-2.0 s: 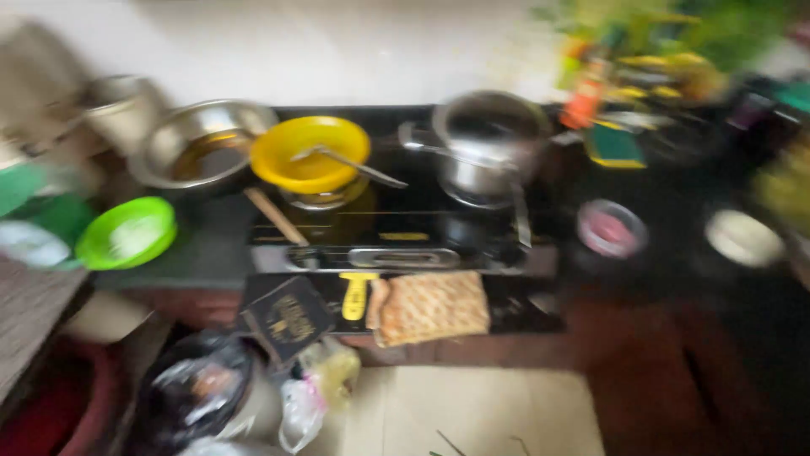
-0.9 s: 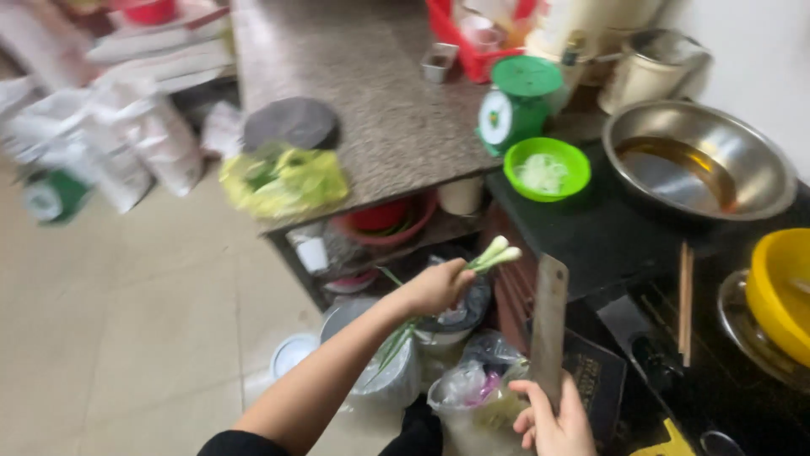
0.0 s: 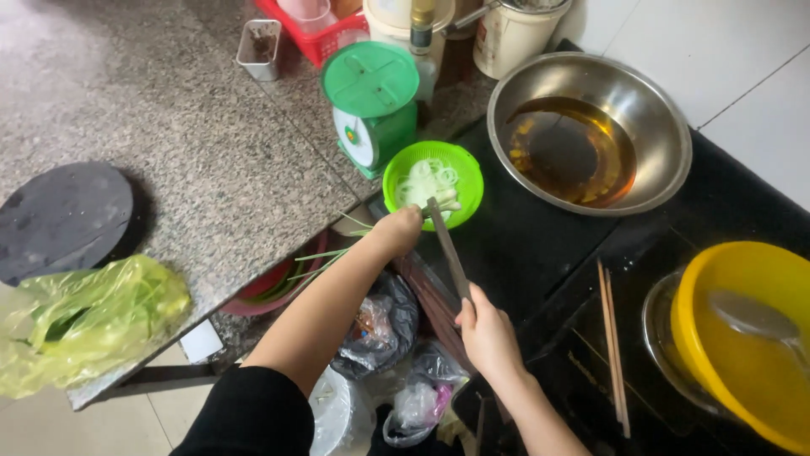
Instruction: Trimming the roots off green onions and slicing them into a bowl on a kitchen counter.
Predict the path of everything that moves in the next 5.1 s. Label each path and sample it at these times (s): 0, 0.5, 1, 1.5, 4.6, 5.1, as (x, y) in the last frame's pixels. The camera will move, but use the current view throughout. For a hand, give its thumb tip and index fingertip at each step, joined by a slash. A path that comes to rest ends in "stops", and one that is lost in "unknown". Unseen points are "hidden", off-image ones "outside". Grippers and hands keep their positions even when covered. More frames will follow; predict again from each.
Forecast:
bunch of green onions: (386, 231) (374, 225) (363, 234) (371, 246) hidden hidden
kitchen knife: (453, 260) (443, 234) (444, 220) (432, 225) outside outside
green plastic colander of sliced onion: (433, 185) (433, 185) (433, 185) (433, 185) outside outside
right hand: (466, 304)/(463, 286) (453, 262)/(451, 253) (449, 248)/(449, 240) (442, 255)/(443, 246) outside unknown

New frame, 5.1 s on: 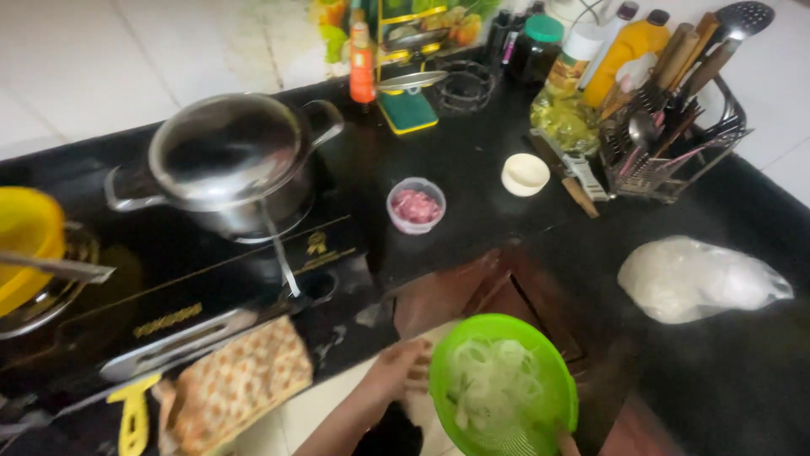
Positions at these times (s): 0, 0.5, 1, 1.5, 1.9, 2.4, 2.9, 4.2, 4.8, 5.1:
kitchen knife: (407, 323) (452, 256) (483, 209) (487, 187) (473, 194) (464, 209) (455, 206) (450, 205) stops
green plastic colander of sliced onion: (404, 373) (511, 307) (442, 214) (439, 200) stops
small clear tub of raw meat: (415, 205) (421, 192) (411, 157) stops
white green-onion stalk piece: hidden hidden hidden hidden (433, 218) (433, 208) (434, 210) (437, 211) (449, 206) (451, 210)
left hand: (420, 341)/(430, 348) (427, 224)/(414, 226) (396, 233)/(394, 219) (415, 262)/(423, 261) (435, 213)/(427, 215) (436, 207)/(426, 209) (434, 207)/(432, 209) (442, 210)/(431, 216) (453, 214)/(453, 213) (451, 218)/(450, 222)

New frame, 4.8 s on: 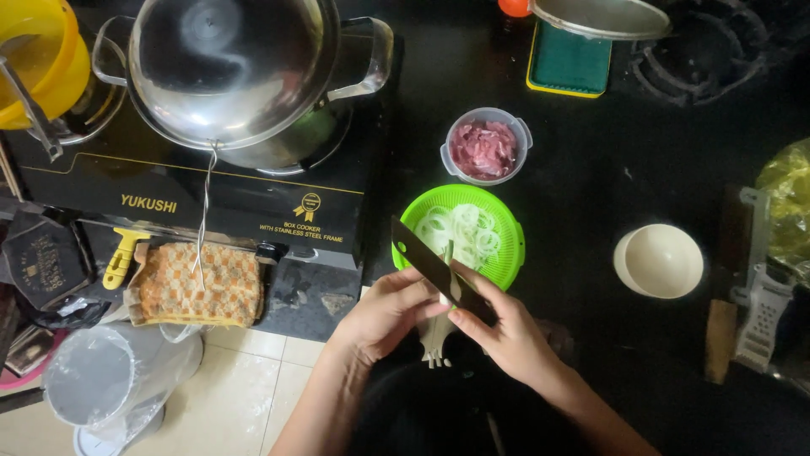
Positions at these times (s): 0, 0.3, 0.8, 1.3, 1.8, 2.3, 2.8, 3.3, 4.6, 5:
kitchen knife: (445, 276) (443, 274) (448, 250) (465, 244) (452, 260) (500, 233) (438, 271) (441, 268) (461, 233) (438, 272)
white green-onion stalk piece: (449, 272) (449, 279) (449, 300) (443, 279) (436, 256) (429, 232) (437, 238) (444, 246) (449, 268) (439, 247)
left hand: (442, 290)/(450, 283) (437, 291)/(437, 293) (452, 309)/(447, 284) (430, 272)/(436, 255) (462, 282)/(454, 282) (436, 246)/(432, 235) (442, 260)/(437, 245) (445, 266)/(442, 261) (448, 284)/(445, 266) (438, 261)/(441, 255)
right hand: (452, 313)/(450, 261) (451, 314)/(454, 255) (469, 290)/(468, 255) (472, 283)/(482, 245) (466, 306)/(471, 252) (499, 261)/(512, 229) (448, 312)/(454, 259) (452, 310)/(454, 266) (474, 251)/(470, 241) (446, 308)/(454, 261)

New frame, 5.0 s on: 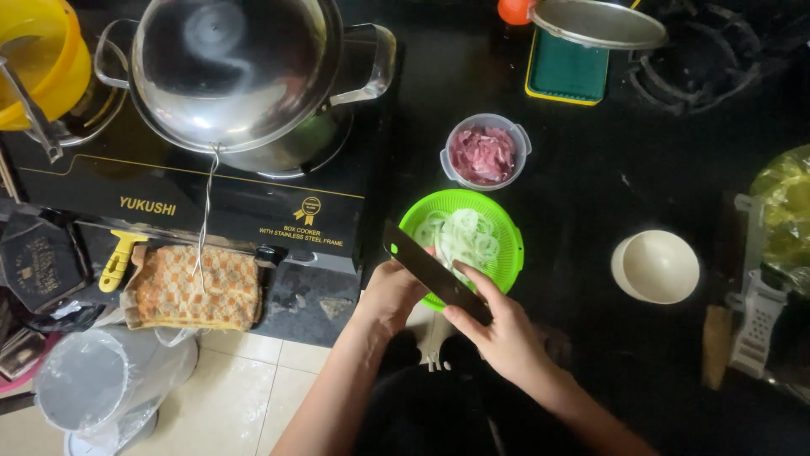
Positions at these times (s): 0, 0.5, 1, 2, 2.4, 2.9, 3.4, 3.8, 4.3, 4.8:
kitchen knife: (439, 276) (439, 276) (438, 271) (439, 263) (437, 270) (434, 263) (436, 259) (446, 235) (453, 247) (434, 269)
white green-onion stalk piece: (439, 251) (440, 253) (442, 254) (451, 263) (448, 259) (449, 258) (446, 271) (443, 282) (435, 263) (438, 257)
left hand: (439, 265)/(442, 259) (438, 261)/(439, 260) (441, 268)/(443, 268) (459, 279)/(451, 275) (451, 266)/(449, 268) (456, 260)/(458, 267) (452, 265)/(450, 276) (448, 287)/(451, 271) (437, 261)/(434, 251) (441, 251)/(435, 250)
right hand: (447, 312)/(454, 265) (445, 310)/(446, 266) (446, 306)/(451, 268) (451, 293)/(460, 270) (443, 302)/(454, 272) (442, 298)/(453, 266) (442, 291)/(455, 263) (459, 269)/(465, 250) (470, 278)/(477, 244) (445, 306)/(447, 267)

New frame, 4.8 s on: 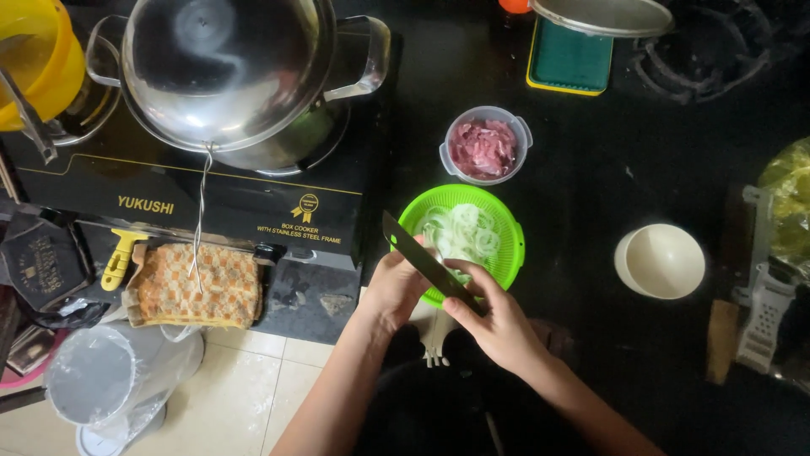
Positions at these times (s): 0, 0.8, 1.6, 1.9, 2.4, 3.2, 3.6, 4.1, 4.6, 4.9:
kitchen knife: (433, 267) (434, 257) (437, 248) (460, 231) (438, 270) (437, 268) (437, 263) (447, 247) (474, 234) (475, 235)
white green-onion stalk piece: (438, 255) (443, 256) (450, 267) (453, 272) (443, 258) (444, 260) (448, 261) (456, 282) hidden hidden
left hand: (441, 249)/(435, 247) (440, 245)/(442, 250) (458, 273)/(456, 265) (453, 274)/(450, 261) (437, 250)/(433, 249) (442, 251)/(441, 256) (453, 255)/(452, 261) (458, 278)/(454, 273) (431, 248)/(423, 222) (426, 245)/(431, 240)
right hand: (445, 305)/(446, 265) (447, 294)/(449, 263) (453, 287)/(457, 263) (474, 264)/(474, 248) (452, 307)/(451, 267) (450, 302)/(451, 267) (449, 301)/(456, 272) (462, 281)/(464, 263) (487, 260)/(491, 240) (488, 261)/(479, 261)

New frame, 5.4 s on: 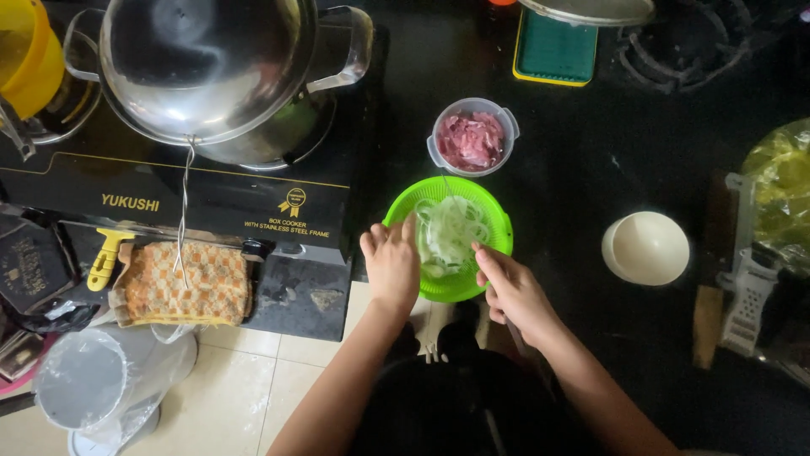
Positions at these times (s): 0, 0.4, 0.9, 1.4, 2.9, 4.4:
kitchen knife: (466, 228) (482, 229) (474, 238) (425, 249) (417, 293) (432, 254)
white green-onion stalk piece: hidden hidden (434, 238) hidden (407, 257) (451, 269)
left hand: (408, 244)/(411, 220) (434, 253)/(419, 238) (433, 249)/(436, 234) (416, 248)/(426, 239) (422, 284)/(423, 278) (442, 287)/(433, 290)
right hand: (479, 251)/(474, 245) (493, 251)/(483, 247) (477, 261)/(469, 257) (424, 291)/(436, 250) (432, 329)/(432, 278) (447, 291)/(442, 249)

